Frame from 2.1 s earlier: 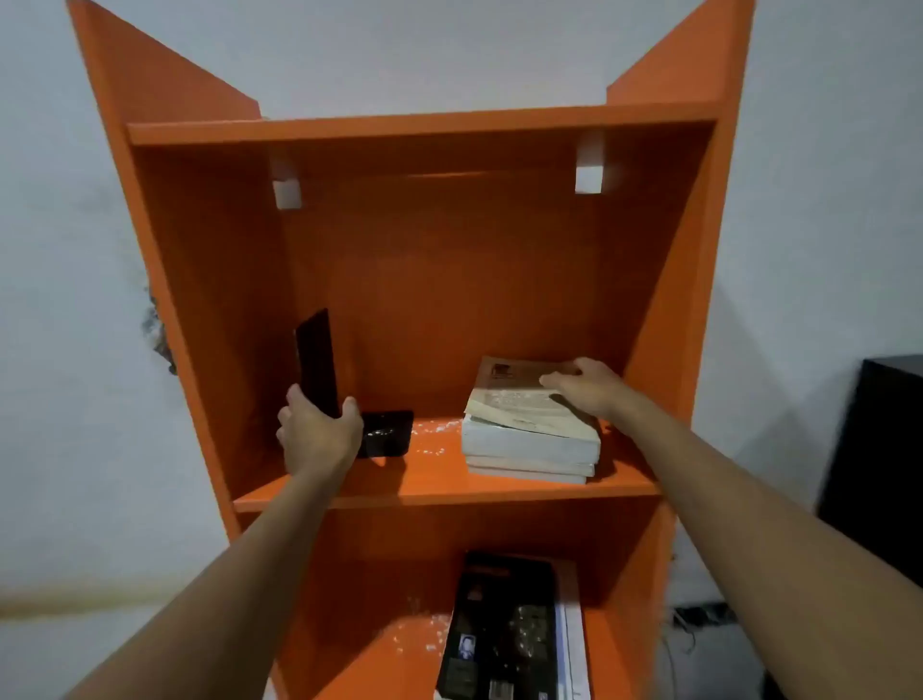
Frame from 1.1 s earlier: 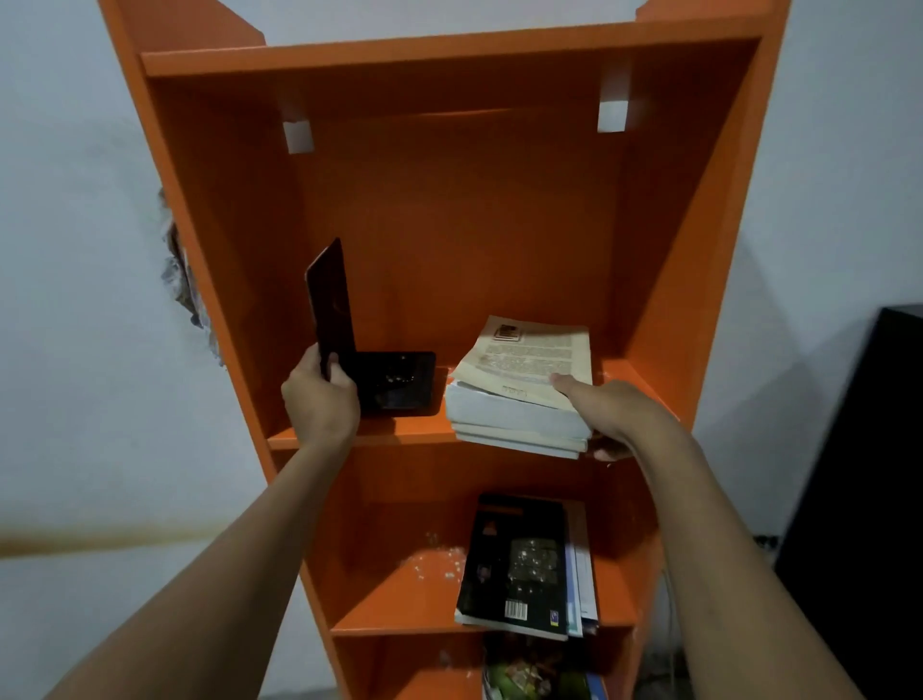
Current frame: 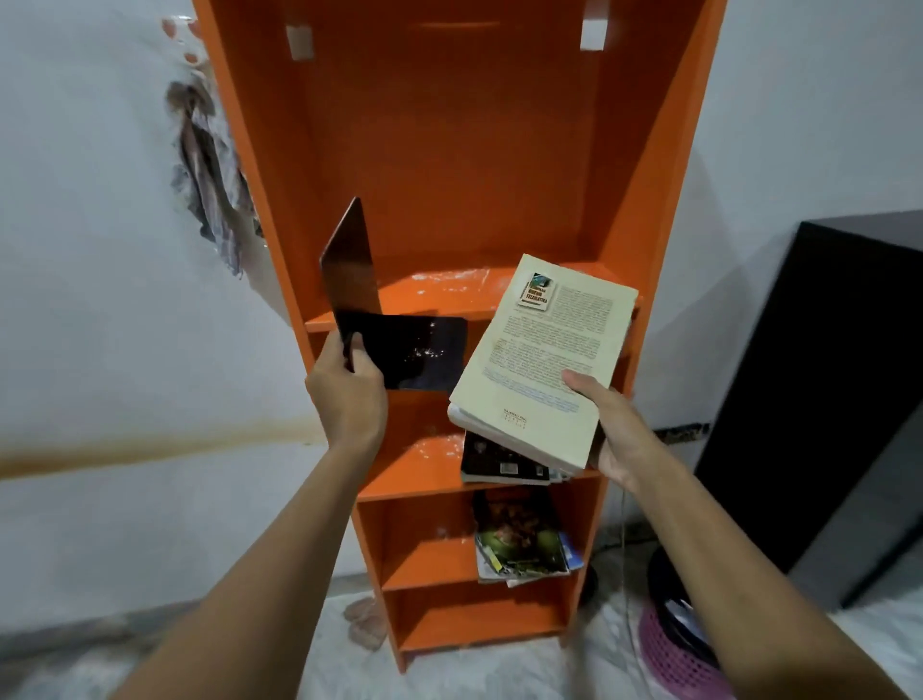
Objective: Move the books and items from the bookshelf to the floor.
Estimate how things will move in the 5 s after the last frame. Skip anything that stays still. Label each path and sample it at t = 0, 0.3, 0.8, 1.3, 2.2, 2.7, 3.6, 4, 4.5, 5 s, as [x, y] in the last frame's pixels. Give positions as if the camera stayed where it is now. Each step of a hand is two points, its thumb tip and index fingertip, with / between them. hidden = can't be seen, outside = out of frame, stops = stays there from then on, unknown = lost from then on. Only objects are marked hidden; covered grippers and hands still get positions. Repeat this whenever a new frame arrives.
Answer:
black metal bookend: [381, 328] [422, 421] [479, 612] outside outside outside stops
stack of cream paperback books: [542, 361] [570, 474] [575, 637] outside stops
stack of worn Misteri magazines: [522, 534] [522, 534] [522, 534] [522, 534] [522, 534] [522, 534] [492, 554] [488, 525] [472, 514] [454, 514]
left hand: [353, 336]/[369, 339] [387, 432]/[399, 427] [447, 629]/[454, 630] outside outside [494, 612]/[495, 610] [519, 558]/[528, 558] [506, 548]/[507, 543] [494, 541]/[493, 537] [478, 544]/[477, 536]
right hand: [557, 375]/[555, 370] [591, 493]/[583, 475] [594, 647]/[581, 624] outside outside [553, 615]/[553, 597] [531, 584]/[531, 573] [548, 537]/[556, 509] [547, 484]/[530, 462] [547, 497]/[563, 464]

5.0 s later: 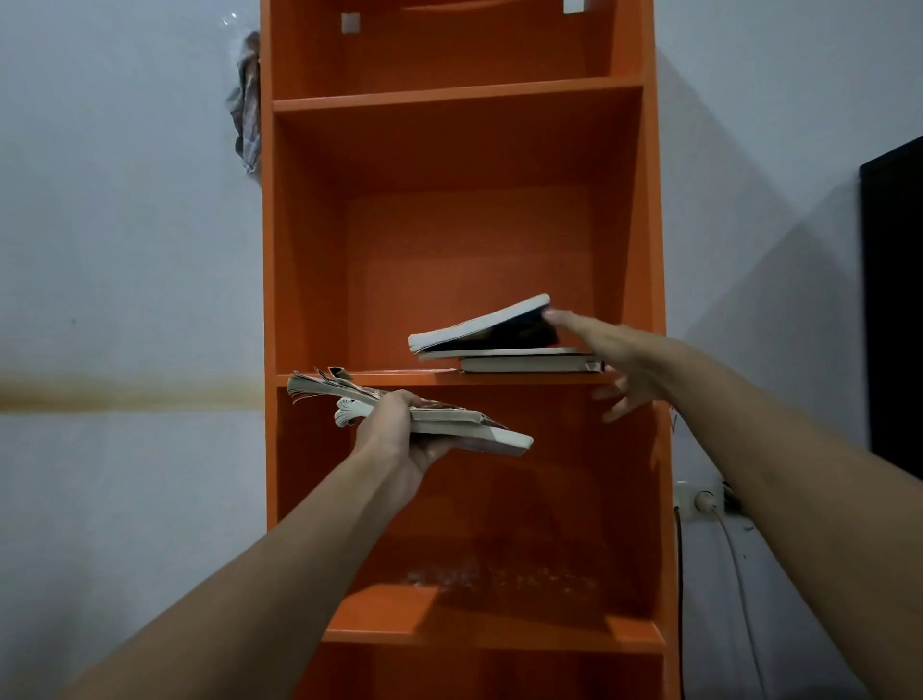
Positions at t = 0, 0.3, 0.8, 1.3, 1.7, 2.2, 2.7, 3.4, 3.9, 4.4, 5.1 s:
stack of books with black cover on top: [502, 341] [506, 354] [497, 361] [502, 442] [535, 666] outside outside outside outside hidden hidden
stack of worn Misteri magazines: [411, 411] [403, 412] [377, 412] [324, 489] [295, 673] outside outside outside outside outside [521, 431]
left hand: [431, 409]/[433, 402] [424, 409]/[422, 405] [401, 411]/[404, 408] [366, 486]/[377, 481] [347, 671]/[367, 665] outside outside outside outside outside [400, 219]/[387, 256]
right hand: [543, 314]/[580, 334] [550, 320]/[572, 337] [509, 371]/[538, 375] [493, 435]/[526, 437] [570, 679]/[564, 660] outside outside outside outside outside [467, 209]/[482, 236]

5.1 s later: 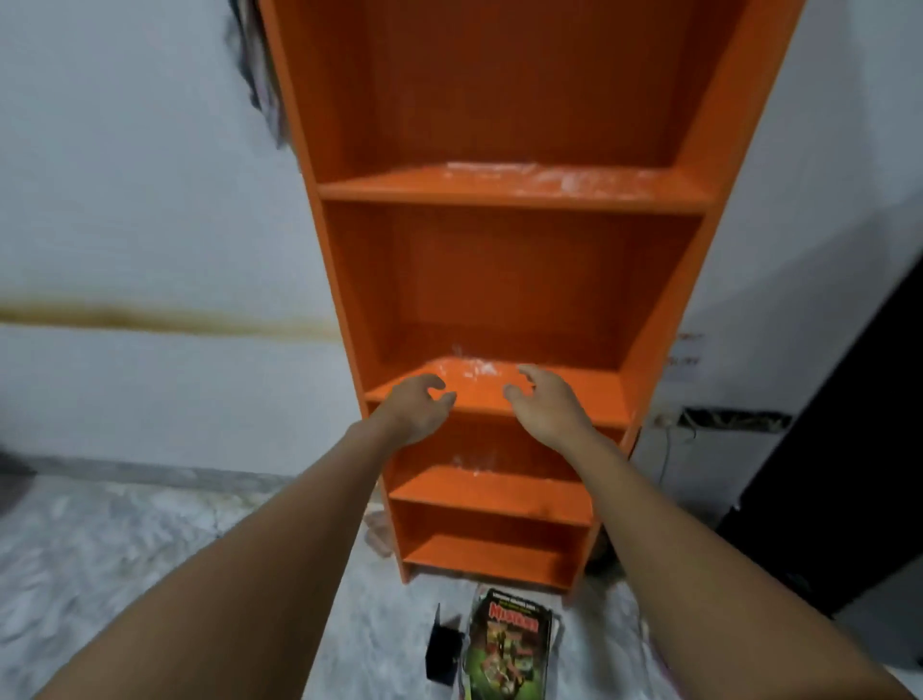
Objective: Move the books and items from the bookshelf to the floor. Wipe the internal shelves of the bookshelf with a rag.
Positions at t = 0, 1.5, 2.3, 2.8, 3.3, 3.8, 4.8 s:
grey striped rag: [257, 61] [267, 35] [231, 40] [297, 135] [457, 165] [477, 132] [427, 151]
left hand: [454, 390]/[443, 387] outside outside [189, 17]/[198, 25] [420, 163]/[430, 166] [419, 109]/[445, 112] [303, 103]/[300, 104]
right hand: [504, 384]/[515, 367] outside outside [259, 66]/[214, 22] [455, 75]/[464, 80] [463, 80]/[455, 99] [411, 141]/[415, 142]

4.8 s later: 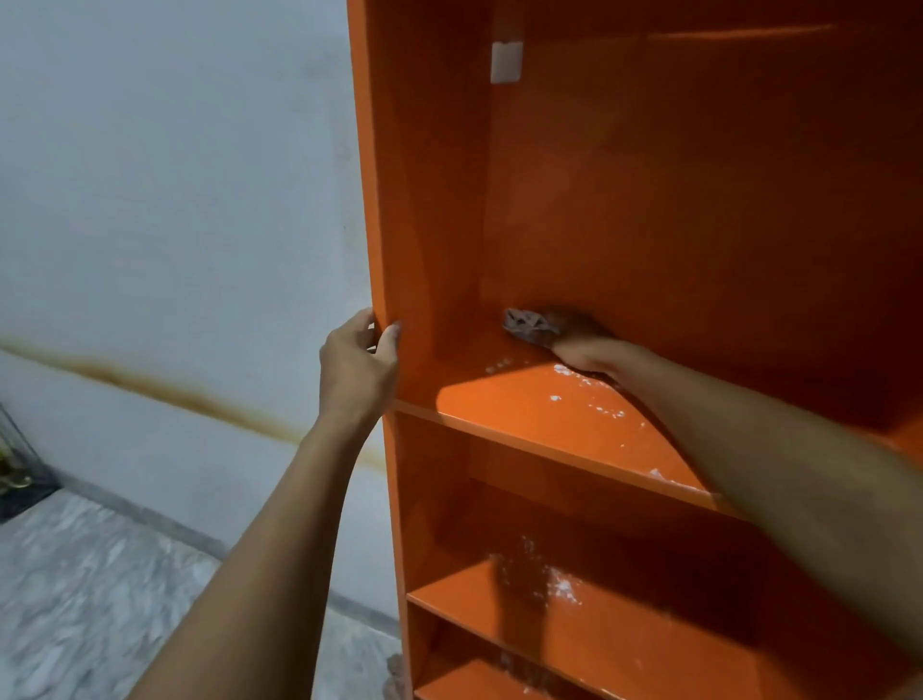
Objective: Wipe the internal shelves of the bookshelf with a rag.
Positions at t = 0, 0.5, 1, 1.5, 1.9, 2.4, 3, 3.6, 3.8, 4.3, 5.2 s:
grey striped rag: [531, 326] [433, 402] [530, 291] [484, 313] [412, 426] [561, 293] [519, 374] [606, 296] [654, 300] [620, 359] [677, 338]
left hand: [395, 315]/[394, 305] [400, 317]/[395, 307] [402, 314]/[394, 302] [401, 314]/[392, 298] [402, 317]/[398, 307] [401, 315]/[391, 305] [400, 314]/[389, 304] [412, 336]/[387, 333] [441, 393]/[384, 409] [458, 409]/[450, 420] [393, 329]/[358, 322]
right hand: [515, 333]/[520, 324] [459, 411]/[427, 393] [521, 289]/[519, 296] [484, 317]/[484, 314] [441, 418]/[408, 409] [556, 294]/[542, 282] [531, 375]/[513, 373] [623, 300]/[589, 283] [649, 295]/[642, 296] [625, 368]/[607, 356] [664, 346]/[684, 336]

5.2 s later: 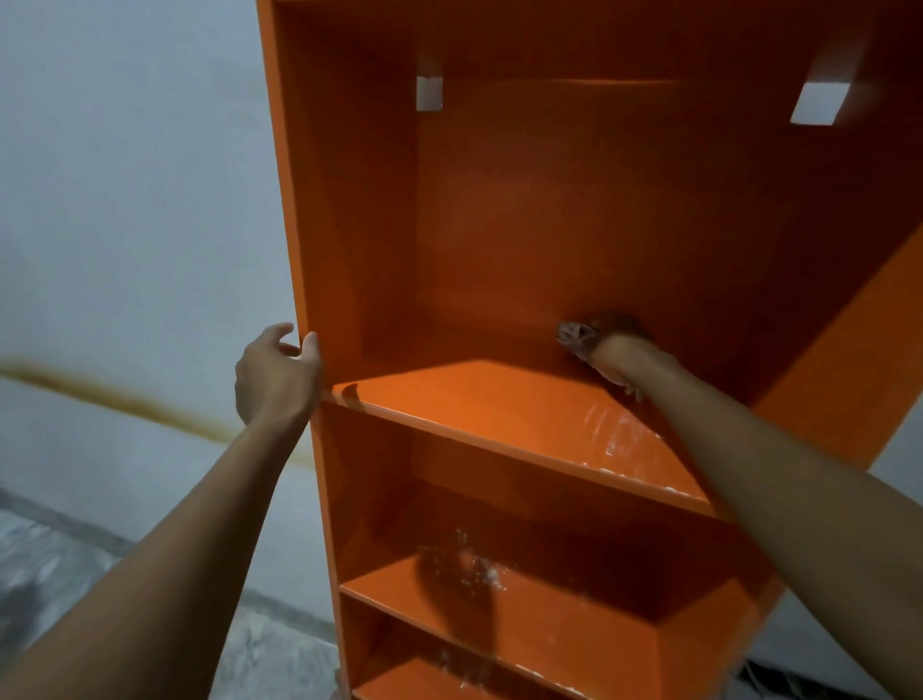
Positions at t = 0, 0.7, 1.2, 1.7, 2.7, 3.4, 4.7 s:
grey striped rag: [580, 339] [416, 314] [329, 413] [571, 309] [458, 321] [574, 319] [673, 359]
left hand: [313, 322]/[283, 318] [310, 309]/[307, 321] [310, 311]/[309, 337] [372, 389]/[355, 410] [308, 346]/[297, 340] [396, 396]/[398, 420] [435, 410]/[442, 429]
right hand: [567, 345]/[588, 338] [414, 315]/[421, 306] [338, 414]/[324, 409] [558, 314]/[553, 309] [452, 327]/[451, 331] [566, 320]/[565, 325] [657, 359]/[675, 346]

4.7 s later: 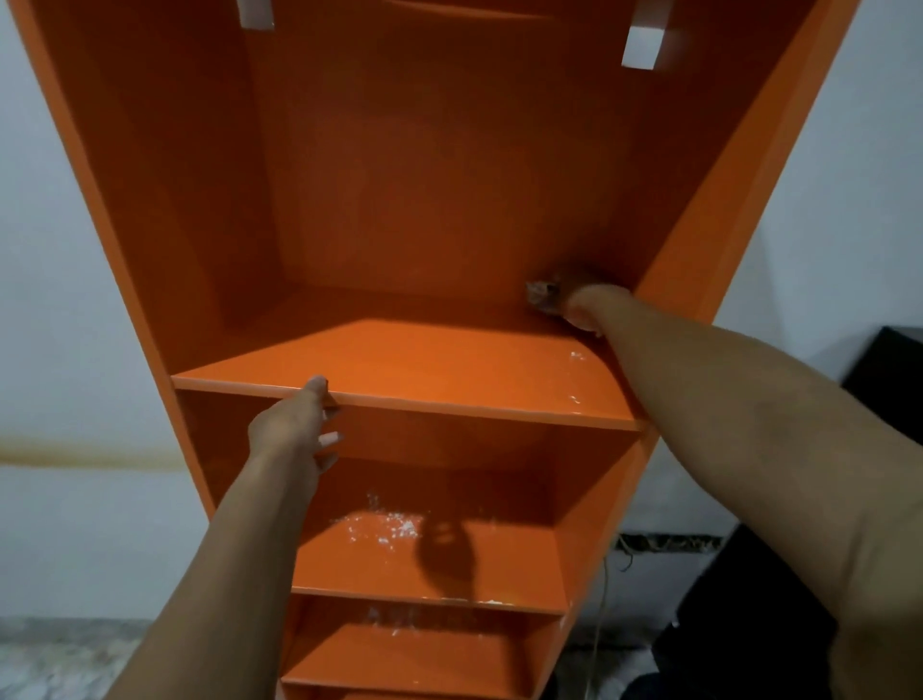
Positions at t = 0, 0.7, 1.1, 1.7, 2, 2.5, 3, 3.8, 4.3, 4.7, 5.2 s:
grey striped rag: [545, 296] [523, 388] [435, 453] [534, 305] [432, 294] [295, 284] [133, 416] [467, 406] [527, 454] [440, 522] [345, 476]
left hand: [321, 377]/[333, 396] [326, 377]/[331, 393] [326, 376]/[334, 393] [226, 350]/[134, 352] [154, 349]/[147, 339] [163, 346]/[153, 338] [59, 300]/[147, 321] [284, 395]/[292, 404] [319, 387]/[317, 412] [250, 468]/[246, 475] [219, 553]/[219, 542]
right hand: [533, 298]/[546, 284] [557, 405]/[524, 367] [478, 467]/[437, 433] [520, 297]/[540, 304] [412, 291]/[435, 310] [287, 283]/[304, 294] [182, 415]/[136, 407] [490, 443]/[475, 387] [535, 495]/[533, 432] [440, 509]/[447, 474] [342, 473]/[331, 464]

